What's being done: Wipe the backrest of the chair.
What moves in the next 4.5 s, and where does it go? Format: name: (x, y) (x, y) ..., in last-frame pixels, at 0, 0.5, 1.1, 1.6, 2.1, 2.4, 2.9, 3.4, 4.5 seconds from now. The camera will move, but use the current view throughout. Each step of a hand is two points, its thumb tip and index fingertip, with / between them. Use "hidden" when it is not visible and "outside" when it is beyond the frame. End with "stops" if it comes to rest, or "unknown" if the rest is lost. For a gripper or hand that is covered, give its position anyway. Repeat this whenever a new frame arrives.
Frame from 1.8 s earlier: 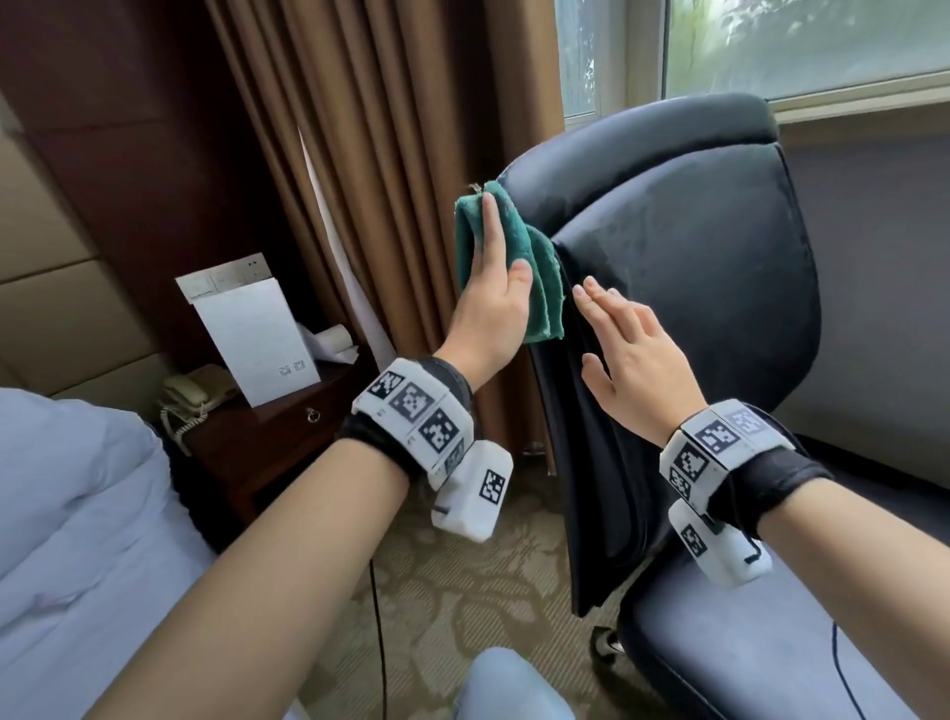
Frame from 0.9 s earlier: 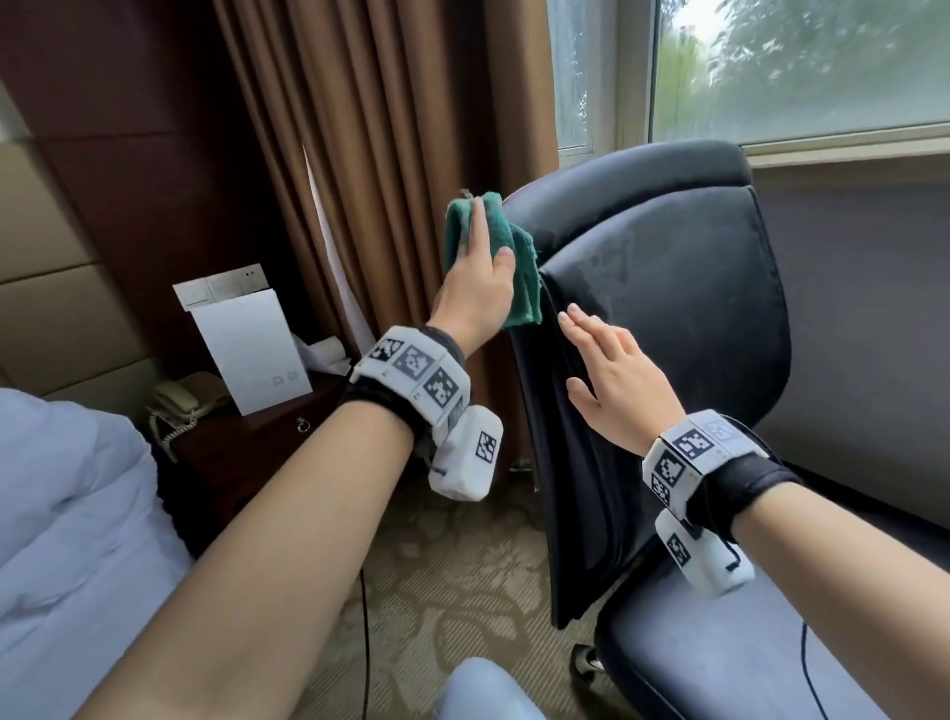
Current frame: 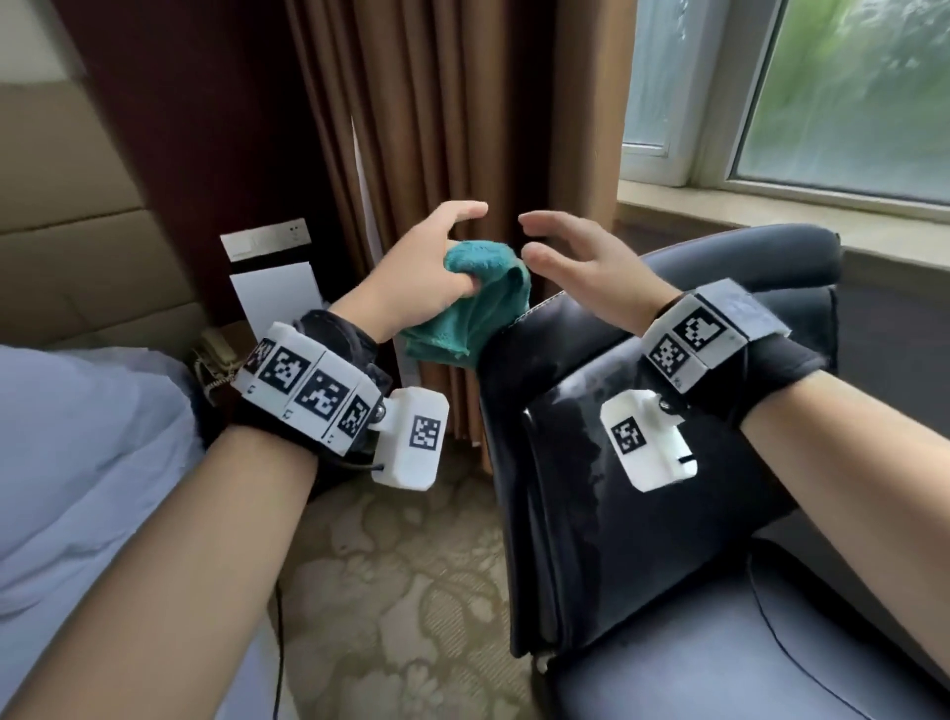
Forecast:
teal cleaning cloth: (472, 304) (614, 246) (738, 240) (771, 239) (743, 259) (713, 239) (673, 261) (621, 234) (535, 278)
left hand: (477, 282)/(488, 212) (568, 239)/(578, 208) (668, 191)/(666, 187) (747, 190)/(762, 179) (745, 199)/(724, 211) (684, 224)/(697, 188) (671, 237)/(674, 267) (587, 240)/(569, 223) (533, 306)/(517, 237)
right hand: (521, 251)/(517, 223) (648, 176)/(665, 205) (779, 192)/(770, 203) (772, 166)/(728, 212) (758, 242)/(727, 231) (740, 244)/(733, 219) (707, 255)/(682, 221) (628, 220)/(622, 212) (559, 264)/(523, 258)

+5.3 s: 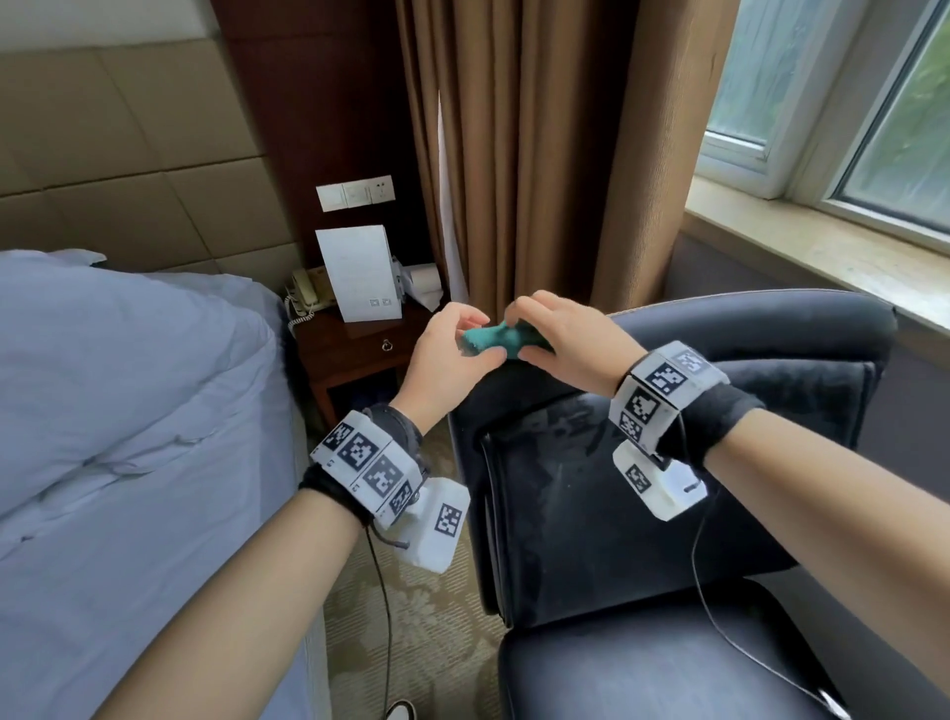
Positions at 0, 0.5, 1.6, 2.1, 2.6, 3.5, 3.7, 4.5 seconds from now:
teal cleaning cloth: (505, 340) (485, 363) (483, 368) (503, 353) (513, 346) (518, 342) (540, 334) (586, 301)
black leather swivel chair: (661, 534) (673, 539) (675, 544) (676, 545) (674, 538) (688, 541) stops
left hand: (500, 348)/(486, 322) (492, 399)/(481, 382) (485, 404)/(476, 399) (478, 398)/(454, 355) (479, 427)/(451, 378) (503, 419)/(473, 370) (500, 426)/(475, 375) (498, 421)/(482, 378)
right hand: (522, 348)/(510, 324) (468, 372)/(464, 369) (456, 377)/(457, 378) (474, 350)/(478, 352) (489, 344)/(491, 348) (483, 334)/(481, 338) (527, 329)/(519, 328) (575, 305)/(570, 304)

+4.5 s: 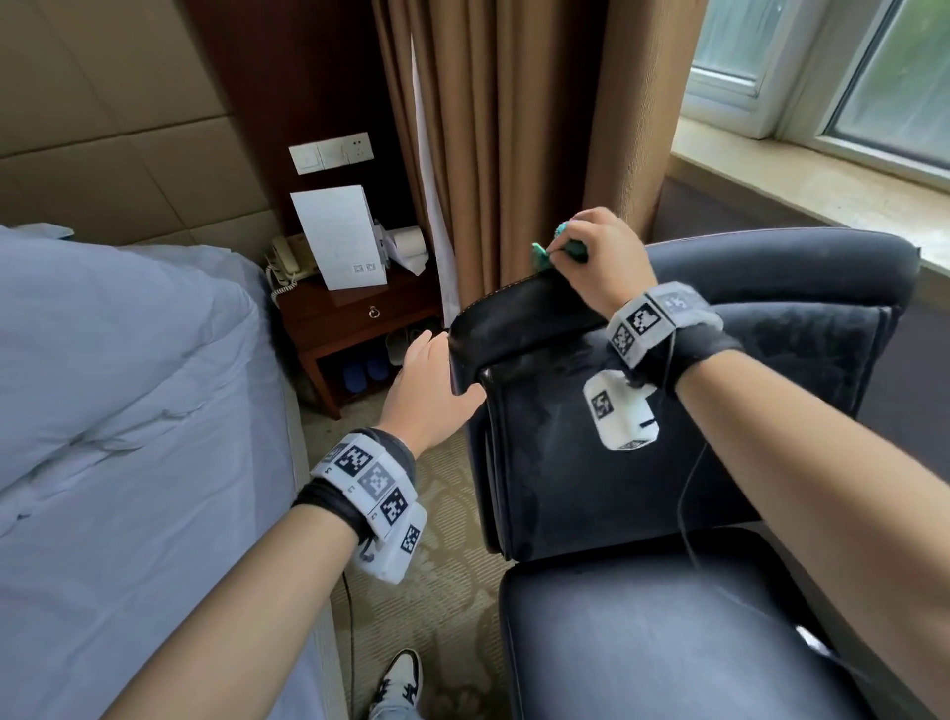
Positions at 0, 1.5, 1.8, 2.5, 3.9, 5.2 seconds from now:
teal cleaning cloth: (564, 249) (640, 241) (666, 237) (594, 257) (600, 257) (640, 257)
black leather swivel chair: (671, 482) (678, 488) (686, 494) (655, 493) (654, 474) (648, 470)
left hand: (478, 376)/(461, 334) (500, 368)/(481, 344) (498, 340)/(477, 305) (562, 319)/(526, 279) (570, 320)/(543, 259) (583, 316)/(553, 256)
right hand: (553, 254)/(548, 253) (644, 243)/(625, 244) (676, 238)/(654, 241) (597, 254)/(583, 259) (589, 248)/(574, 256) (617, 270)/(612, 245)

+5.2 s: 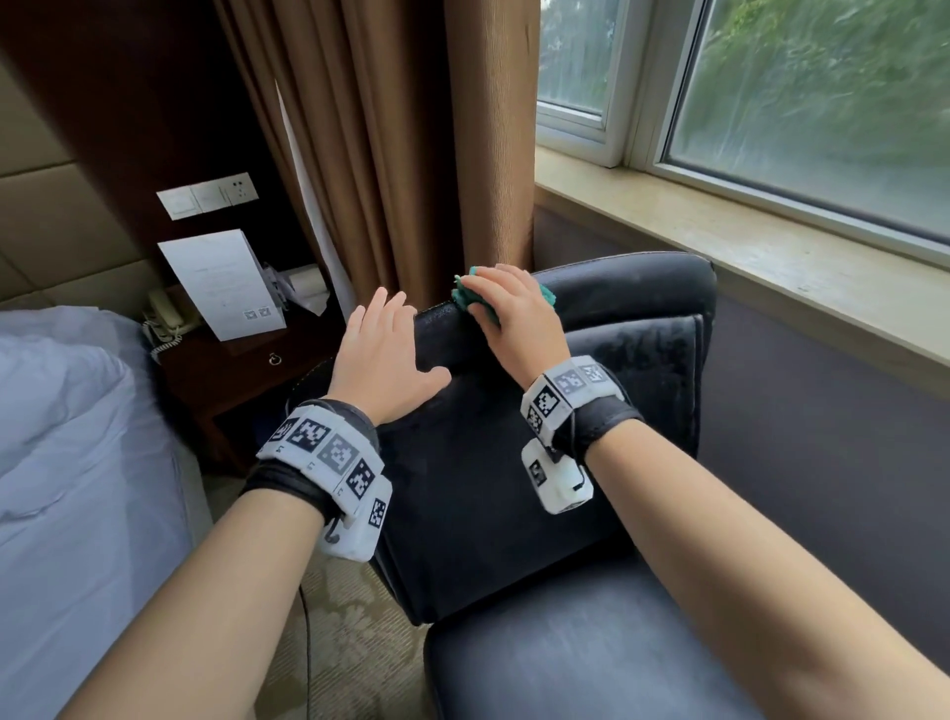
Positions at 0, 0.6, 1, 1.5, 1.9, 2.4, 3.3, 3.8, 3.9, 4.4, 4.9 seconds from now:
teal cleaning cloth: (493, 294) (484, 297) (542, 278) (552, 276) (635, 256) (642, 254) (693, 262) (843, 294) (896, 310) outside outside
black leather swivel chair: (527, 505) (525, 506) (527, 499) (539, 489) (546, 482) (552, 478) (560, 486) (639, 500) (662, 507) (743, 550) (904, 686)
left hand: (446, 358)/(411, 299) (447, 357)/(412, 298) (444, 355)/(409, 300) (535, 319)/(501, 274) (542, 327)/(510, 266) (546, 330)/(511, 269) (532, 329)/(522, 276) (628, 327)/(633, 272) (668, 330)/(670, 277) (793, 349)/(802, 288) outside
right hand: (473, 308)/(465, 284) (465, 306)/(460, 283) (540, 284)/(529, 269) (565, 279)/(543, 258) (649, 257)/(632, 244) (652, 254)/(637, 243) (701, 256)/(693, 252) (857, 291)/(849, 286) (913, 307)/(904, 302) outside outside

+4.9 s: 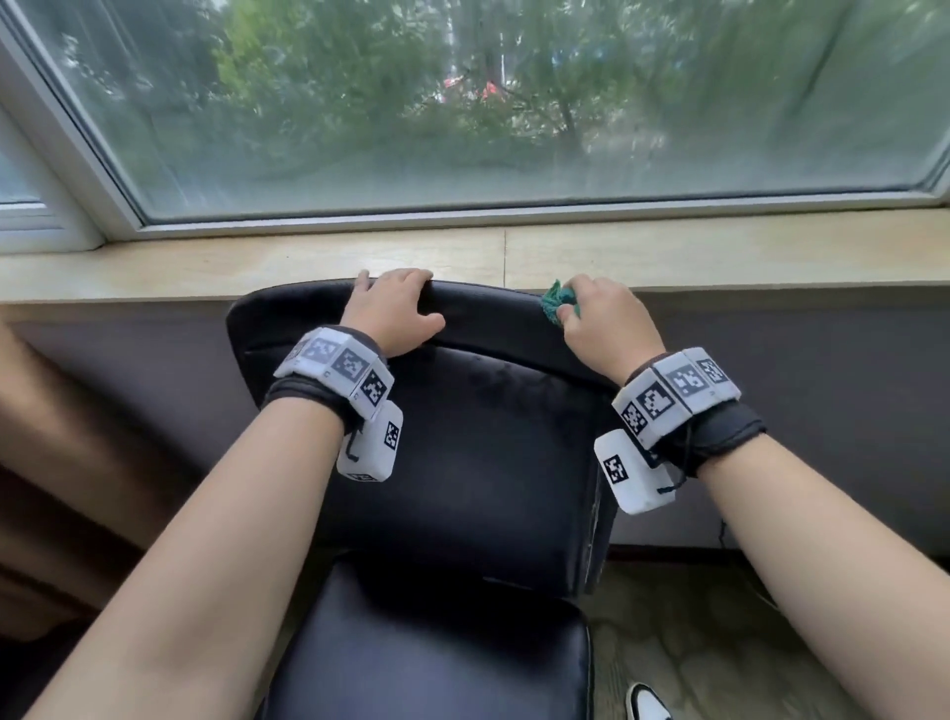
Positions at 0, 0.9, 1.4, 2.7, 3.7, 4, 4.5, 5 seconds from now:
teal cleaning cloth: (561, 301) (616, 334) (611, 330) (592, 307) (539, 300) (505, 296) (555, 393) (512, 360)
black leather swivel chair: (445, 512) (474, 522) (476, 520) (469, 508) (412, 488) (401, 485) stops
left hand: (434, 313)/(430, 268) (488, 338)/(492, 272) (495, 338)/(492, 270) (498, 330)/(510, 272) (420, 323)/(410, 259) (411, 321)/(399, 259) (397, 321)/(390, 261) (391, 321)/(380, 265)
right hand: (564, 301)/(570, 290) (624, 329)/(612, 310) (619, 325)/(607, 305) (586, 301)/(578, 296) (531, 287)/(527, 276) (506, 307)/(500, 281) (564, 381)/(555, 365) (517, 369)/(520, 340)

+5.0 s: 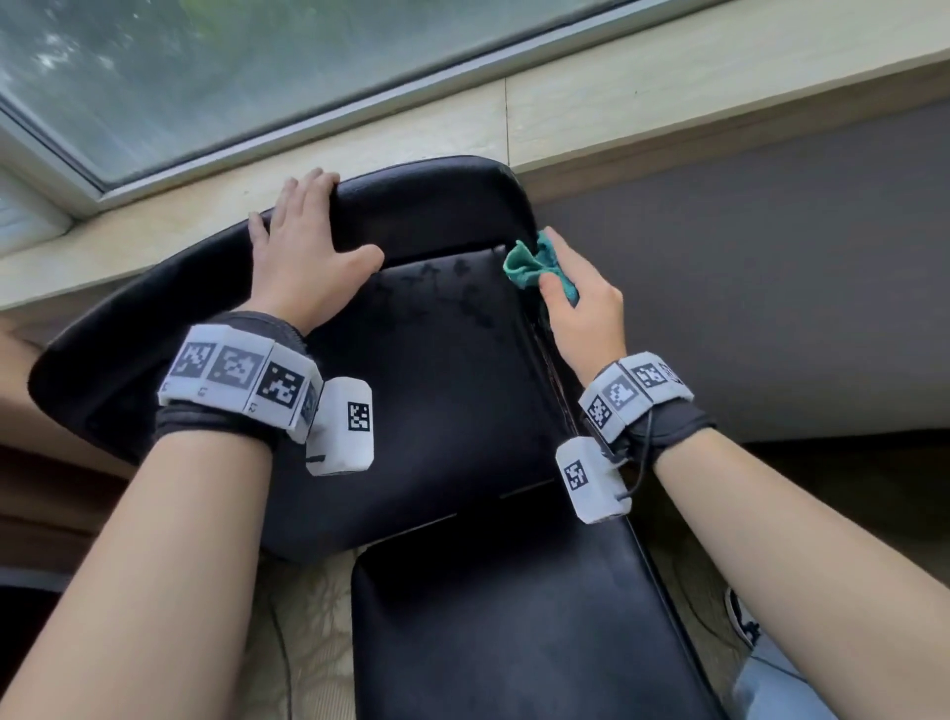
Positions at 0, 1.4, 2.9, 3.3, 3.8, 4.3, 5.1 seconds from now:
teal cleaning cloth: (539, 267) (542, 297) (519, 290) (543, 334) (547, 376) (503, 320) (728, 418)
black leather swivel chair: (416, 453) (396, 458) (457, 424) (477, 434) (452, 439) (445, 438) (578, 498)
left hand: (364, 247)/(332, 170) (369, 249)/(323, 171) (497, 339)/(461, 289) (507, 359)/(464, 309) (490, 377)/(450, 310) (492, 375)/(439, 316) (682, 456)/(640, 361)
right hand: (548, 279)/(547, 236) (546, 307)/(543, 262) (537, 298)/(533, 259) (557, 339)/(543, 302) (555, 378)/(542, 341) (506, 325)/(496, 286) (723, 409)/(726, 356)

